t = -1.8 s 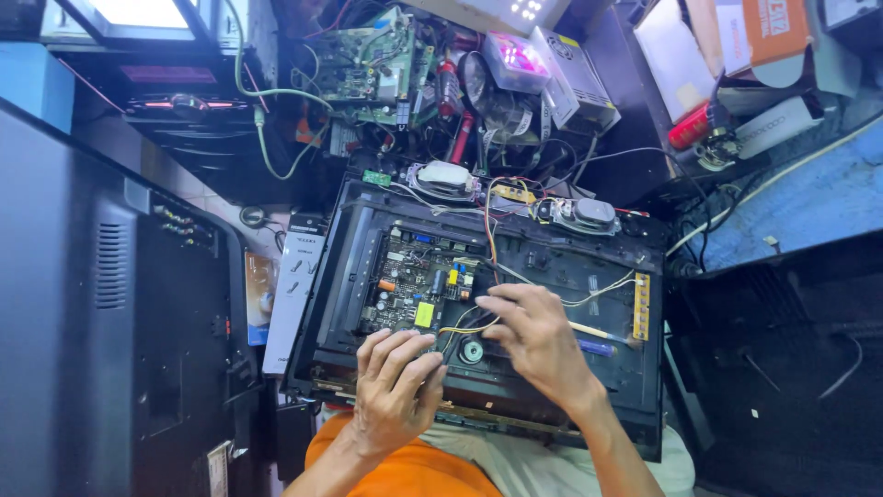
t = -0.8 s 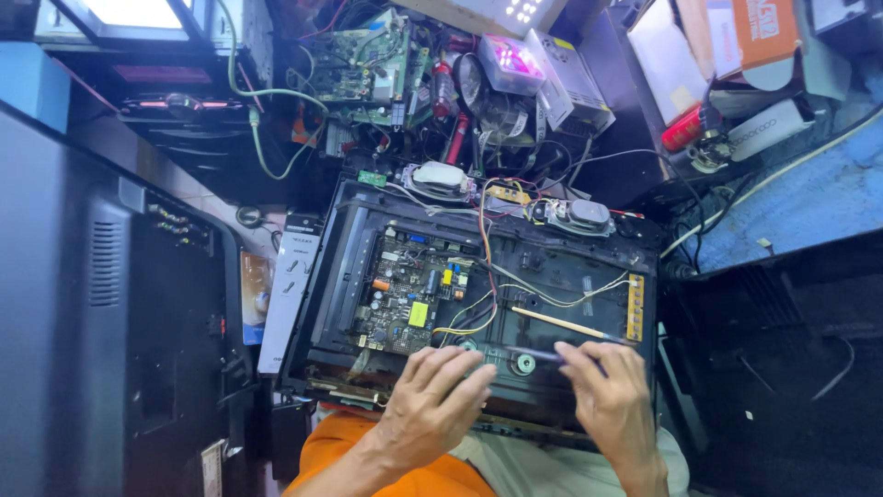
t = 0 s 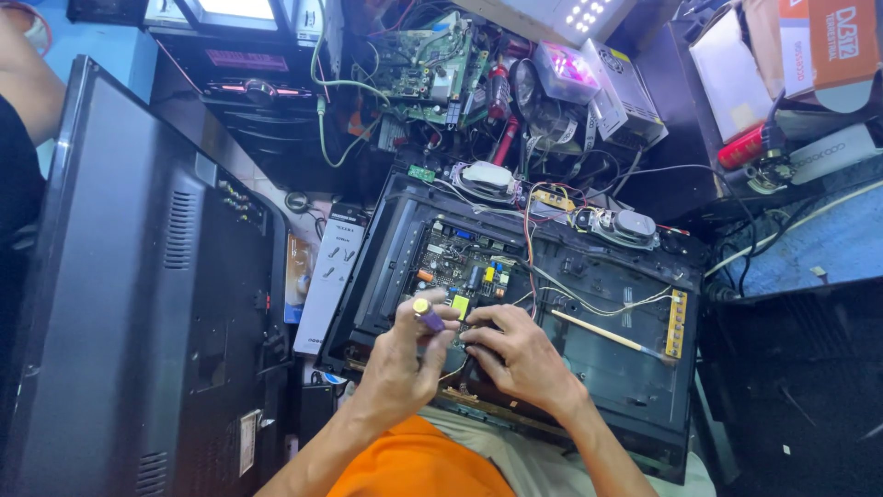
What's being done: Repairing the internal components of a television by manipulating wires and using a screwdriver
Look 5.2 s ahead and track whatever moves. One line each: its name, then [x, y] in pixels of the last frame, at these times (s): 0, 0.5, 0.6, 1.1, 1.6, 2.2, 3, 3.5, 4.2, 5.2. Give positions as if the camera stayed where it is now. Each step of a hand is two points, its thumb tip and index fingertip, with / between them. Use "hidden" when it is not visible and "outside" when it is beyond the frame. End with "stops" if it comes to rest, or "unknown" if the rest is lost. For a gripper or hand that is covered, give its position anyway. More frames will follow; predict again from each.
purple screwdriver: [433, 320] [454, 335] [453, 336] [457, 342] [458, 342] [464, 343] [460, 340] [468, 342] hidden [470, 341]
left hand: [449, 336]/[442, 299] [458, 348]/[453, 313] [459, 346]/[451, 312] [467, 347]/[461, 318] [468, 348]/[465, 318] [466, 350]/[476, 324] [470, 351]/[467, 322] [468, 350]/[474, 321] [448, 377]/[507, 345] [473, 345]/[472, 329]

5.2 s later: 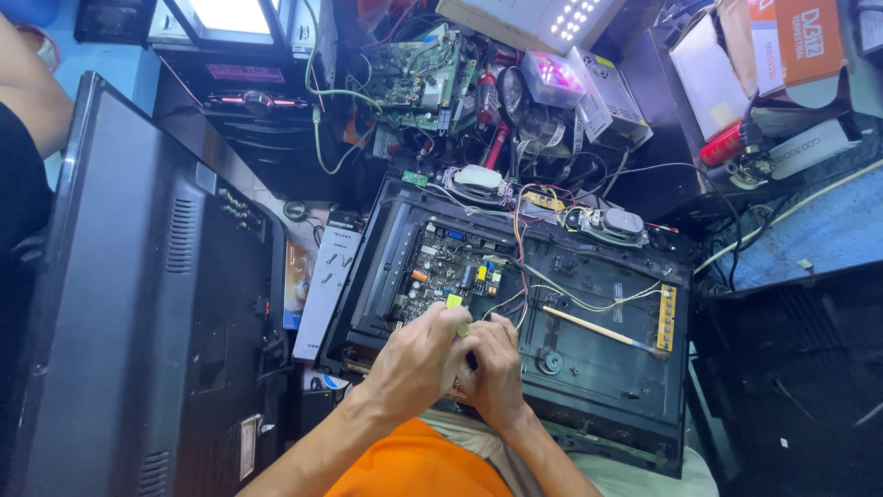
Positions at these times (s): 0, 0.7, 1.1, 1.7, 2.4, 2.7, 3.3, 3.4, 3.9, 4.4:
purple screwdriver: [462, 333] hidden hidden hidden [447, 335] [450, 336] [384, 299] [398, 302] [350, 370] [387, 402]
left hand: [466, 338]/[465, 322] [465, 344]/[496, 313] [453, 347]/[493, 320] [464, 348]/[483, 310] [456, 345]/[464, 294] [474, 350]/[463, 301] [405, 300]/[392, 257] [415, 305]/[414, 274] [438, 353]/[422, 356] [416, 352]/[429, 343]
right hand: [459, 343]/[461, 343] [461, 345]/[457, 332] [464, 347]/[457, 345] [461, 350]/[456, 335] [458, 346]/[454, 333] [452, 345]/[452, 332] [509, 335]/[509, 318] [531, 333]/[524, 317] [531, 335]/[530, 318] [471, 325]/[471, 323]

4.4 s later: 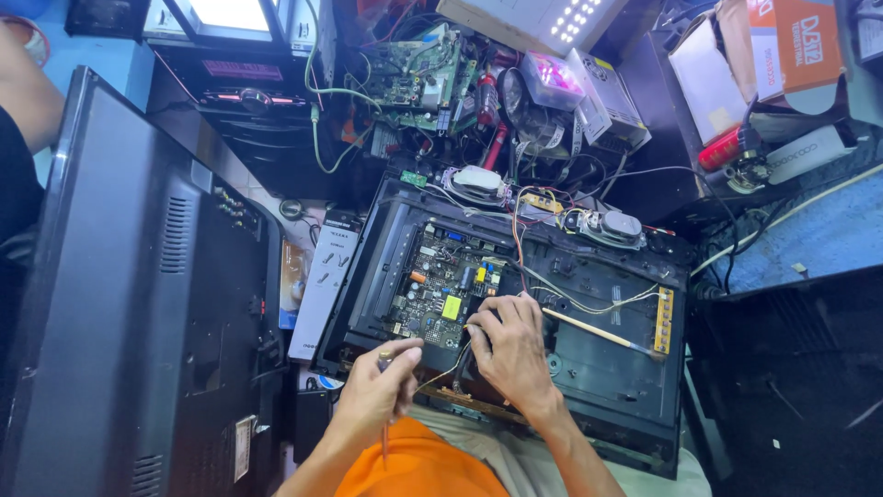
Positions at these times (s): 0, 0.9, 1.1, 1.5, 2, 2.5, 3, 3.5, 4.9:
purple screwdriver: [385, 403] [418, 428] [417, 430] [417, 429] [419, 427] [422, 415] [425, 402] [428, 390] [418, 389]
left hand: [414, 353]/[427, 344] [426, 370]/[439, 349] [426, 370]/[439, 348] [431, 374]/[439, 347] [434, 373]/[436, 347] [445, 375]/[435, 345] [453, 368]/[459, 348] [426, 373]/[436, 358] [417, 391]/[437, 358]
right hand: [470, 326]/[469, 324] [474, 323]/[473, 327] [474, 325]/[471, 330] [471, 328]/[470, 336] [465, 341]/[464, 343] [463, 341]/[464, 347] [465, 337]/[467, 348] [473, 337]/[465, 340] [461, 333]/[466, 334]

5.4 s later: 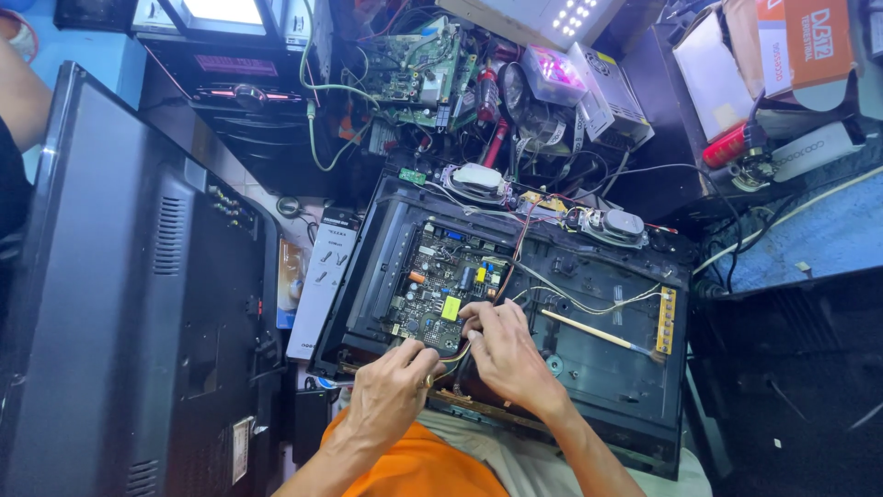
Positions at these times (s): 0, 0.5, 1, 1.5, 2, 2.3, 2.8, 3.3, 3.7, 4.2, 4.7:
purple screwdriver: [362, 370] [362, 372] [366, 368] [362, 376] [362, 378] [362, 377] [363, 373] [363, 368] [355, 385] [354, 384] [393, 358]
left hand: [439, 360]/[429, 370] [446, 355]/[433, 355] [447, 354]/[433, 359] [441, 351]/[426, 369] [440, 349]/[426, 366] [437, 347]/[425, 370] [441, 349]/[425, 363] [440, 349]/[425, 365] [436, 350]/[424, 362] [434, 351]/[420, 360] [413, 350]/[409, 345]
right hand: [473, 334]/[461, 320] [477, 335]/[464, 323] [466, 350]/[460, 321] [466, 331]/[472, 335] [479, 333]/[468, 337] [475, 338]/[468, 338] [471, 349]/[468, 347] [470, 362]/[462, 343] [473, 339]/[471, 334] [481, 328]/[474, 324] [471, 331]/[467, 331]

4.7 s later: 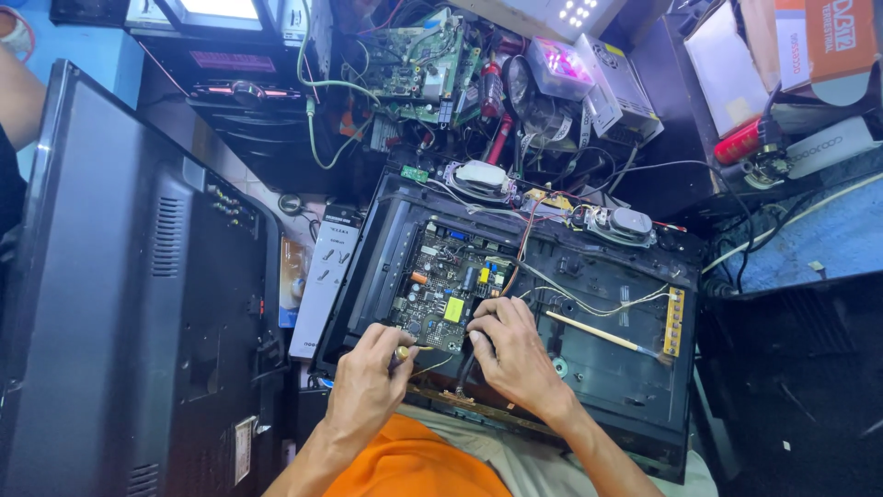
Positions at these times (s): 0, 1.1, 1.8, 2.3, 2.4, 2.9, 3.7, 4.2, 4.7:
purple screwdriver: [393, 359] [370, 401] [377, 401] [443, 384] [442, 386] [438, 387] [428, 385] [422, 386] [353, 381]
left hand: [414, 352]/[409, 346] [448, 370]/[436, 382] [448, 360]/[445, 379] [455, 375]/[448, 370] [452, 382]/[449, 368] [444, 386]/[434, 381] [439, 375]/[444, 370] [432, 382]/[434, 366] [445, 369]/[435, 372]
right hand: [473, 332]/[469, 331] [481, 328]/[469, 322] [486, 327]/[469, 326] [492, 330]/[469, 323] [494, 335]/[472, 323] [465, 391]/[452, 362] [462, 362]/[471, 350] [461, 352]/[473, 345] [465, 342]/[476, 344]

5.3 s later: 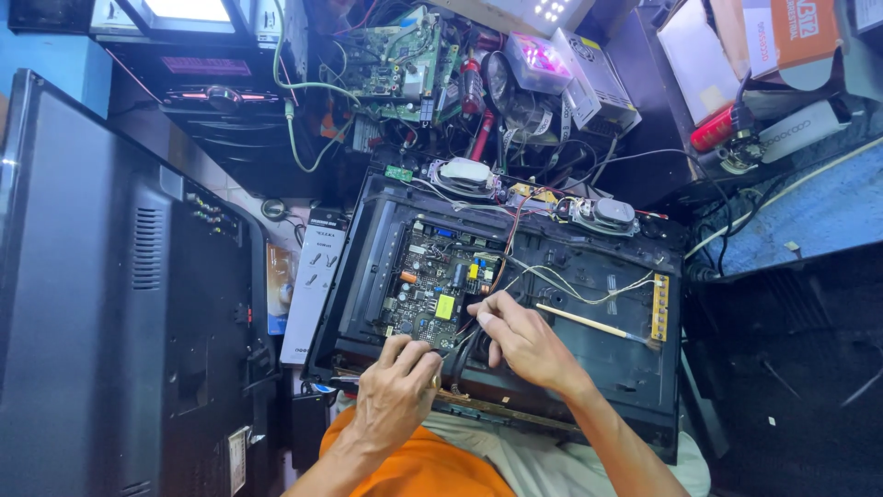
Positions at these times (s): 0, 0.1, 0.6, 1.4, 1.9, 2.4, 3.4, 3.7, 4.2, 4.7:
left hand: [433, 363]/[437, 364] [433, 362]/[436, 360] [436, 360]/[435, 362] [438, 357]/[433, 359] [437, 358]/[433, 360] [437, 358]/[432, 360] [439, 355]/[432, 352] [441, 356]/[432, 351] [432, 351]/[424, 353] [427, 349]/[413, 363]
right hand: [481, 314]/[486, 330] [480, 313]/[486, 327] [476, 308]/[478, 318] [489, 285]/[466, 316] [495, 280]/[473, 311] [504, 285]/[473, 314] [503, 285]/[475, 312] [500, 287]/[476, 310] [489, 290]/[471, 309] [476, 323]/[468, 314]

